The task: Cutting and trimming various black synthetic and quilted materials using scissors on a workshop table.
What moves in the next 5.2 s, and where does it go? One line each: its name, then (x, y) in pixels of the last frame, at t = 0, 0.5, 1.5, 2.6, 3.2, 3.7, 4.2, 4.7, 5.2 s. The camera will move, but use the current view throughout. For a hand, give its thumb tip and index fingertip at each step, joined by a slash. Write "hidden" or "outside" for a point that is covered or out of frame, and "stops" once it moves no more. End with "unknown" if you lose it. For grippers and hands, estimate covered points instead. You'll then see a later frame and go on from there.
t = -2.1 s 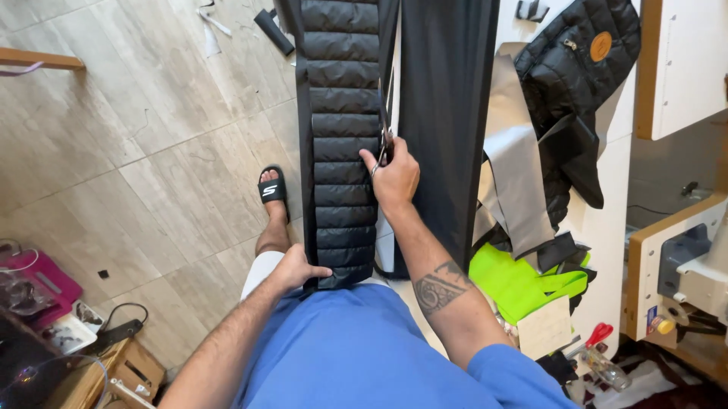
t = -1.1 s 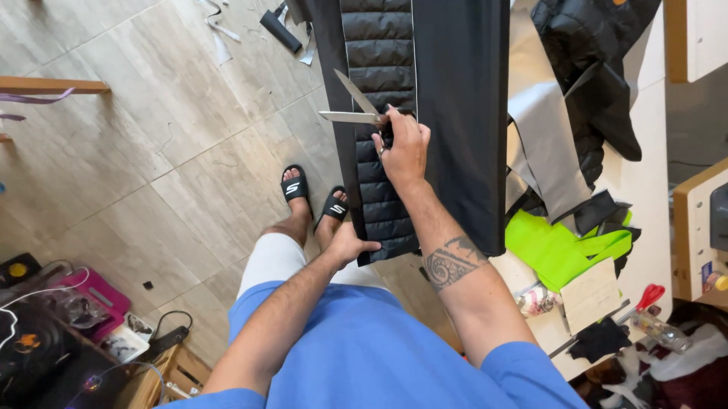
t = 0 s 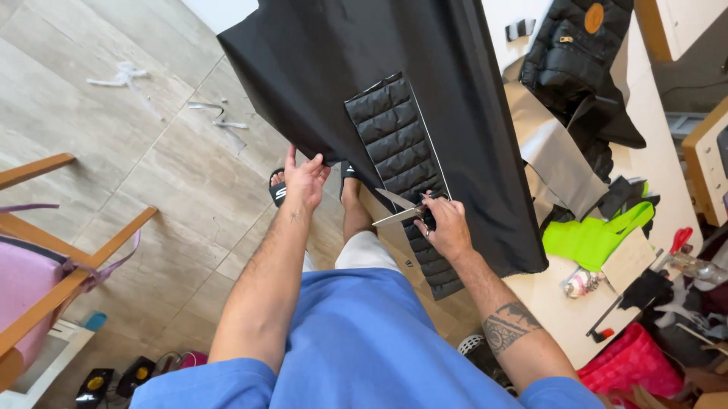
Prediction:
metal fabric scissors: (416, 210) (362, 199) (354, 179) (340, 146) (335, 162) (305, 152) (305, 118) (324, 107) (344, 94)
large black fabric sheet: (421, 62) (408, 63) (411, 63) (403, 53) (390, 40) (390, 2) outside outside outside
left hand: (322, 155)/(293, 145) (322, 160)/(289, 154) (316, 158)/(283, 149) (314, 160)/(277, 151) (296, 122)/(306, 118) (295, 101)/(307, 103) (285, 121)/(298, 101) (292, 95)/(300, 94) (280, 92)/(281, 87)
right hand: (415, 222)/(422, 202) (363, 227)/(361, 220) (352, 205)/(353, 200) (340, 177)/(341, 175) (330, 187)/(332, 186) (283, 168)/(283, 172) (264, 125)/(265, 136) (289, 116)/(289, 123) (314, 88)/(310, 98)

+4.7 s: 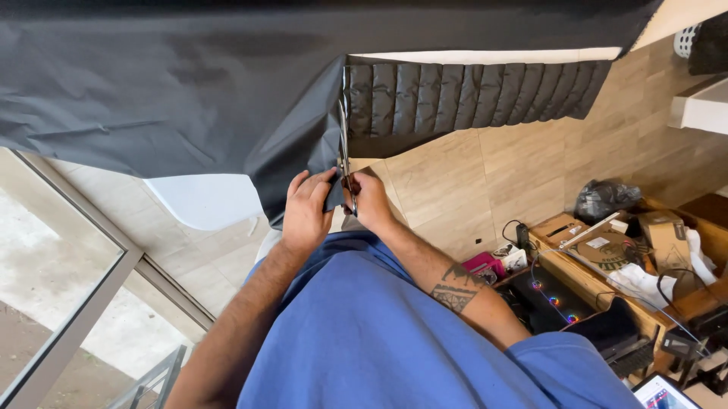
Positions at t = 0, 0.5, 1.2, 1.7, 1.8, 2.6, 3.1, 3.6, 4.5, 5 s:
metal fabric scissors: (345, 157) (342, 136) (338, 110) (343, 108) (347, 112) (429, 39) (400, 41) (406, 35) (582, 134) (580, 170)
black quilted panel with lining: (473, 97) (473, 97) (473, 97) (473, 97) (473, 97) (457, 84) (454, 86) (462, 85) (468, 104) (482, 44)
large black fabric sheet: (262, 68) (262, 64) (257, 63) (265, 53) (268, 52) (294, 51) stops
left hand: (330, 200)/(331, 193) (323, 202)/(319, 196) (319, 201)/(314, 200) (312, 195)/(306, 193) (309, 193)/(302, 190) (404, 135)/(382, 103) (405, 136)/(382, 105) (406, 129)/(385, 106) (401, 104)/(387, 84) outside
right hand: (341, 193)/(346, 196) (328, 164)/(333, 169) (322, 136)/(327, 144) (330, 137)/(334, 142) (334, 137)/(338, 143) (450, 54)/(449, 44) (421, 53)/(417, 44) (431, 50)/(428, 38) (559, 147)/(563, 150) (558, 179)/(561, 179)

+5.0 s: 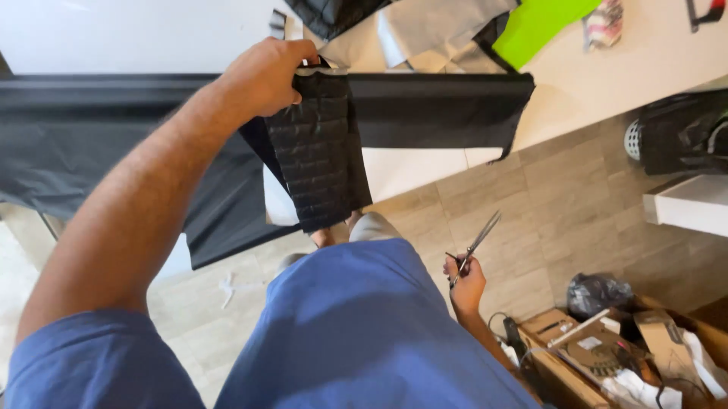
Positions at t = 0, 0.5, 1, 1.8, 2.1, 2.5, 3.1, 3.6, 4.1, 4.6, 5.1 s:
metal fabric scissors: (470, 250) (500, 206) (542, 74) (414, 150) (408, 142) (408, 130) (405, 114) (385, 113) (385, 110) (357, 129) (332, 140)
black quilted panel with lining: (316, 148) (337, 26) (395, 44) (261, 187) (263, 189) (276, 178) (250, 185) (261, 176) (257, 183) (231, 205) (228, 206)
left hand: (292, 93)/(308, 64) (279, 8)/outside (390, 67)/outside (168, 211)/(140, 202) (174, 220)/(138, 217) (177, 230)/(169, 233) (151, 249)/(144, 255) (172, 239)/(159, 242) (173, 248)/(159, 247) (162, 264)/(141, 272) (167, 278)/(151, 284)
right hand: (450, 258)/(456, 258) (480, 218)/(484, 217) (518, 89)/(523, 89) (394, 172)/(409, 168) (399, 166)/(406, 157) (393, 149)/(400, 135) (389, 134)/(397, 121) (367, 132)/(377, 118) (373, 134)/(383, 116) (348, 152)/(355, 133) (325, 158)/(332, 138)

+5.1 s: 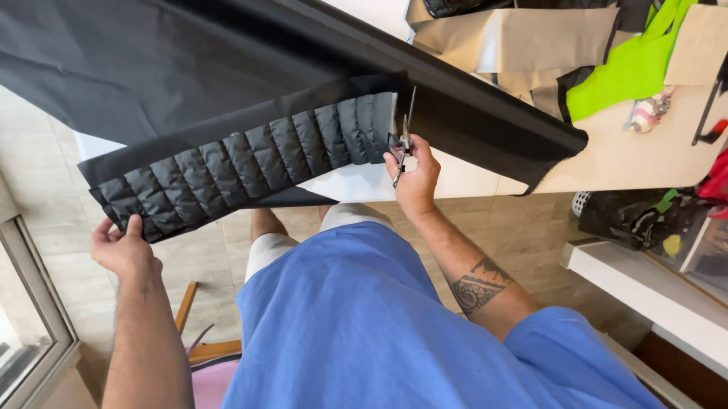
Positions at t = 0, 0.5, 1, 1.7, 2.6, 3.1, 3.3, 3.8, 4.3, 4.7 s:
metal fabric scissors: (405, 139) (412, 152) (355, 145) (252, 247) (133, 269) (136, 267) (136, 268) (129, 260) (97, 266) (90, 246)
black quilted panel with lining: (253, 162) (247, 160) (241, 164) (229, 167) (204, 184) (205, 182) (207, 182) (196, 185) stops
left hand: (136, 215)/(113, 217) (128, 214)/(105, 210) (126, 212)/(104, 211) (125, 225)/(123, 215) (106, 234)/(104, 226) (110, 232)/(105, 226) (110, 232)/(107, 226) (92, 220)/(95, 227) (97, 220)/(98, 227) (98, 222)/(95, 229)
right hand: (388, 153)/(406, 137) (392, 162)/(413, 149) (356, 160)/(363, 133) (256, 281)/(252, 260) (125, 291)/(131, 284) (128, 289)/(135, 286) (129, 290)/(134, 288) (124, 283)/(128, 281) (95, 288)/(101, 286) (95, 268)/(98, 275)

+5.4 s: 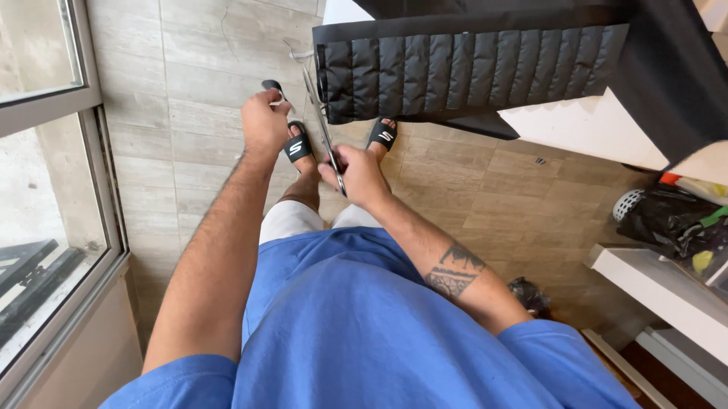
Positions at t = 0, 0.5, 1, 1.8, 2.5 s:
metal fabric scissors: (325, 136) (362, 193) (347, 153) (345, 153) (341, 127)
black quilted panel with lining: (469, 70) (480, 71) (500, 69) (492, 69) (487, 67)
thin black fabric scrap: (274, 90) (282, 75) hidden hidden hidden
left hand: (286, 103)/(278, 93) (326, 89)/(322, 92) (343, 94)/(343, 98) (339, 92)/(337, 95) (335, 95)/(333, 98)
right hand: (321, 165)/(327, 160) (357, 216)/(358, 208) (339, 183)/(340, 177) (336, 180)/(339, 178) (334, 156)/(337, 155)

